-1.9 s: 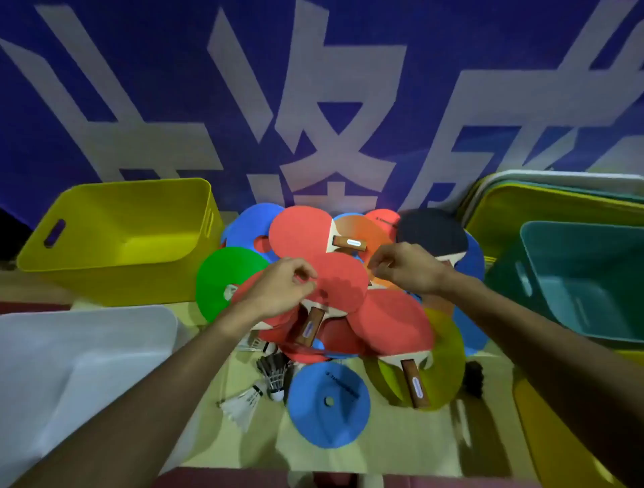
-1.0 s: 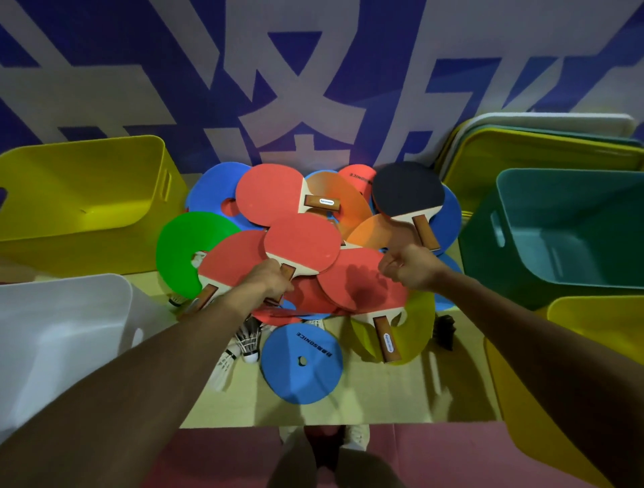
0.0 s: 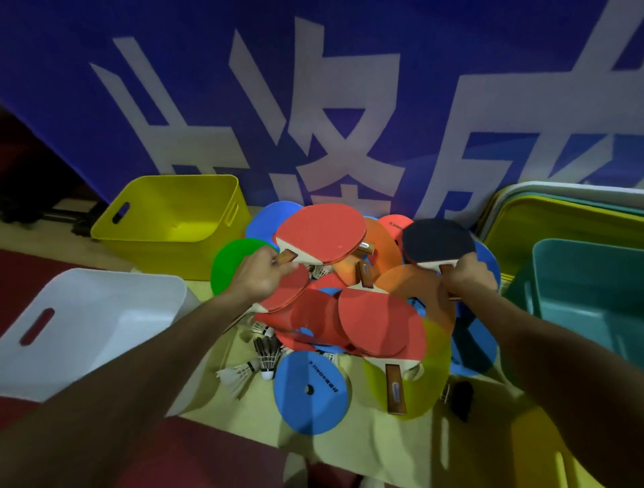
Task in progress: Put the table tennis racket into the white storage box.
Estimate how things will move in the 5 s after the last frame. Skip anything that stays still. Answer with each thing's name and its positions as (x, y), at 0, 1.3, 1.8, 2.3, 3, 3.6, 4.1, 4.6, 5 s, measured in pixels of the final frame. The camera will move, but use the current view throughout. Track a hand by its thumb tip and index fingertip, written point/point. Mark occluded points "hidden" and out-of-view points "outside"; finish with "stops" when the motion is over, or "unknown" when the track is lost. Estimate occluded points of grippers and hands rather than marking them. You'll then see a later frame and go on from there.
red table tennis paddle: (319, 234) (37, 328) (86, 348) (113, 356) (86, 378) stops
black-faced table tennis paddle: (438, 244) (171, 211) (163, 230) (148, 265) (105, 279) (76, 301) (122, 315) (159, 354) (160, 348)
left hand: (298, 261)/(280, 269) (39, 336)/(38, 334) (82, 347)/(67, 345) (109, 351)/(109, 344) (30, 289)/(47, 285) (49, 271)/(45, 267) (45, 305)/(46, 304) (34, 309)/(41, 301) (49, 298)/(61, 286)
right hand: (446, 266)/(469, 265) (194, 272)/(177, 275) (198, 275)/(195, 261) (178, 282)/(181, 264) (134, 268)/(126, 251) (58, 250)/(44, 220) (105, 279)/(106, 269) (131, 321)/(134, 315) (116, 313)/(119, 307)

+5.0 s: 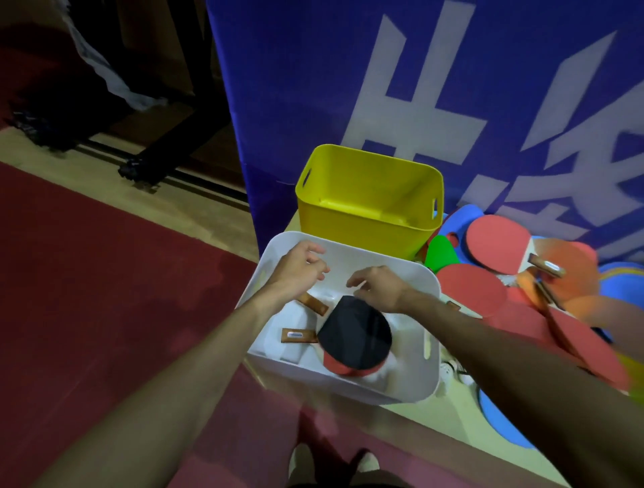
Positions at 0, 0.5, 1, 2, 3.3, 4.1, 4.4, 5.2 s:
red table tennis paddle: (470, 292) (470, 292) (496, 294) (480, 294) (572, 217) (369, 295) (369, 341) (364, 342)
red table tennis paddle: (579, 337) (579, 337) (579, 337) (575, 344) (581, 305) (456, 256) (424, 269) (403, 292)
left hand: (325, 263)/(326, 252) (429, 265)/(440, 262) (502, 308)/(485, 295) (466, 321)/(454, 323) (517, 241)/(509, 264) (325, 289)/(306, 306) (332, 321)/(315, 318) (315, 300)/(315, 307)
right hand: (358, 290)/(349, 283) (502, 272)/(498, 253) (597, 309)/(587, 296) (618, 358)/(622, 350) (639, 318)/(633, 320) (498, 275)/(506, 278) (476, 278)/(477, 267) (445, 276)/(443, 265)

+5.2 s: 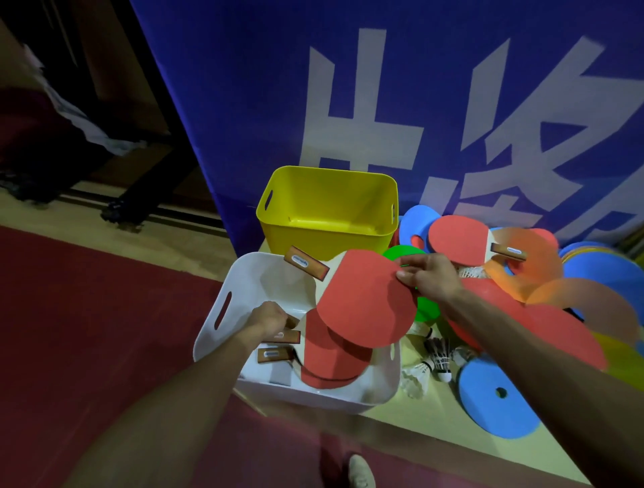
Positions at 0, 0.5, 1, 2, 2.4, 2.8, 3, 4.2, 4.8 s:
red table tennis paddle: (330, 350) (316, 357) stops
red table tennis paddle: (364, 297) (333, 324) (329, 336) (341, 340) stops
red table tennis paddle: (462, 240) (462, 240) (462, 240) (462, 240) (462, 240) (462, 240) (464, 240) (539, 253) outside
left hand: (282, 316)/(283, 323) (242, 295)/(253, 283) (269, 306)/(279, 301) (399, 273)/(408, 272) (475, 256)/(488, 258) (478, 241)/(490, 239) (471, 242)/(487, 240) (509, 277)/(533, 278) (606, 354)/(623, 362)
right hand: (396, 276)/(394, 265) (351, 297)/(350, 294) (351, 310)/(345, 306) (464, 303)/(458, 285) (522, 276)/(513, 270) (505, 268)/(503, 262) (494, 265)/(498, 260) (595, 268)/(602, 259) outside

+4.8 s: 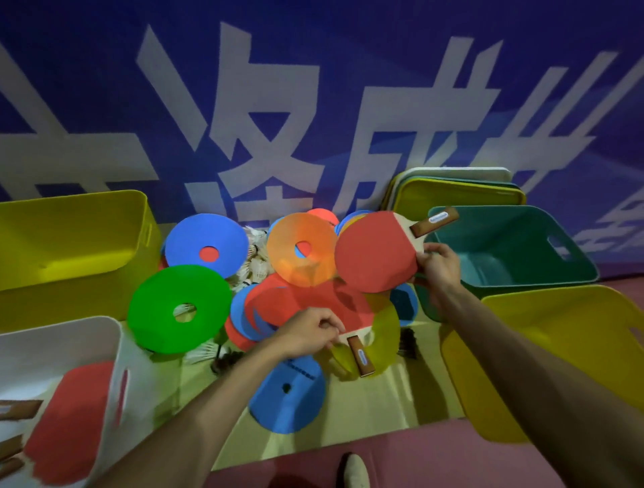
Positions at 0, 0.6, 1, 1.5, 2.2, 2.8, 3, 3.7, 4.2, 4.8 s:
red table tennis paddle: (378, 251) (371, 278) (375, 279) (373, 237) (305, 203) (117, 305) (75, 327) (65, 349) (59, 379) (72, 417)
red table tennis paddle: (342, 307) (354, 323) (360, 316) (355, 270) (231, 208) outside outside (20, 446) (7, 466) outside
left hand: (333, 329)/(342, 334) (366, 348)/(358, 352) (375, 350)/(375, 351) (369, 291)/(373, 298) (217, 247)/(205, 251) outside outside outside outside outside
right hand: (417, 259)/(420, 250) (407, 263)/(403, 255) (412, 263)/(408, 255) (419, 225)/(415, 218) (356, 207)/(347, 193) (149, 273)/(124, 273) (91, 285)/(68, 285) (69, 286)/(42, 293) (39, 315)/(19, 325) (14, 371)/(15, 380)

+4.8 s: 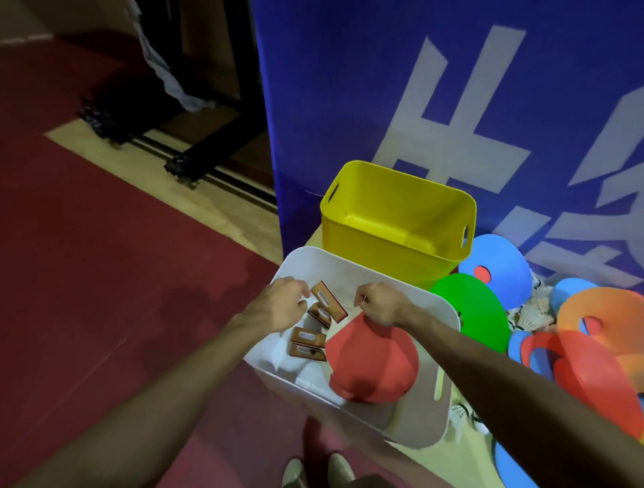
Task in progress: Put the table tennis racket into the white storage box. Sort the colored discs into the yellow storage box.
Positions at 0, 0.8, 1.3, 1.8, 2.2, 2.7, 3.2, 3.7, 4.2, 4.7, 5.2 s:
green disc cone: (469, 314) (469, 314) (469, 314) (469, 314) (469, 314) (459, 314) (479, 314) (523, 279) (450, 219) (403, 212) (398, 221)
red disc cone: (582, 380) (582, 380) (582, 380) (582, 380) (601, 383) (582, 380) (568, 376) (602, 325) (533, 235) (462, 206) (420, 217)
left hand: (302, 295)/(308, 289) (319, 300)/(332, 298) (415, 299)/(428, 299) (548, 352)/(572, 356) (504, 363)/(502, 362) (470, 346)/(454, 347) (476, 355)/(479, 355) (513, 306)/(508, 307) (450, 234)/(423, 224) (393, 207)/(385, 201) (378, 197)/(380, 191)
right hand: (365, 300)/(356, 304) (358, 319)/(350, 313) (467, 317)/(458, 304) (623, 367)/(607, 358) outside/(639, 404) (626, 414)/(632, 418) (619, 419)/(632, 424) outside (605, 280)/(609, 276) (516, 238)/(513, 228) (462, 227)/(464, 220)

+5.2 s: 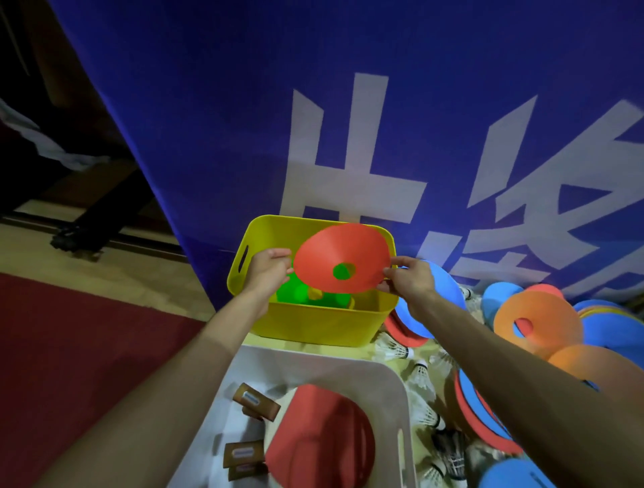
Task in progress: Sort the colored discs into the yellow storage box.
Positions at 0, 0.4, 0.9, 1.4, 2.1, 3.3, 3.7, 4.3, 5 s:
red disc cone: (343, 260) (337, 291) stops
yellow disc cone: (642, 486) (642, 486) (642, 486) (642, 486) (633, 478) outside outside (505, 252) (373, 248)
orange disc cone: (599, 380) (599, 380) (599, 380) (599, 380) (599, 380) (599, 403) (587, 355) (424, 256) (314, 282)
left hand: (289, 261)/(291, 252) (309, 257)/(313, 249) (423, 294)/(434, 287) (533, 380)/(543, 379) (591, 462)/(586, 454) (570, 386)/(561, 378) (563, 339)/(553, 335) (379, 252)/(383, 247) (291, 266)/(285, 257)
right hand: (385, 271)/(385, 261) (393, 279)/(389, 270) (489, 315)/(481, 305) (601, 385)/(587, 376) outside outside outside (526, 288)/(523, 280) (415, 259)/(418, 256)

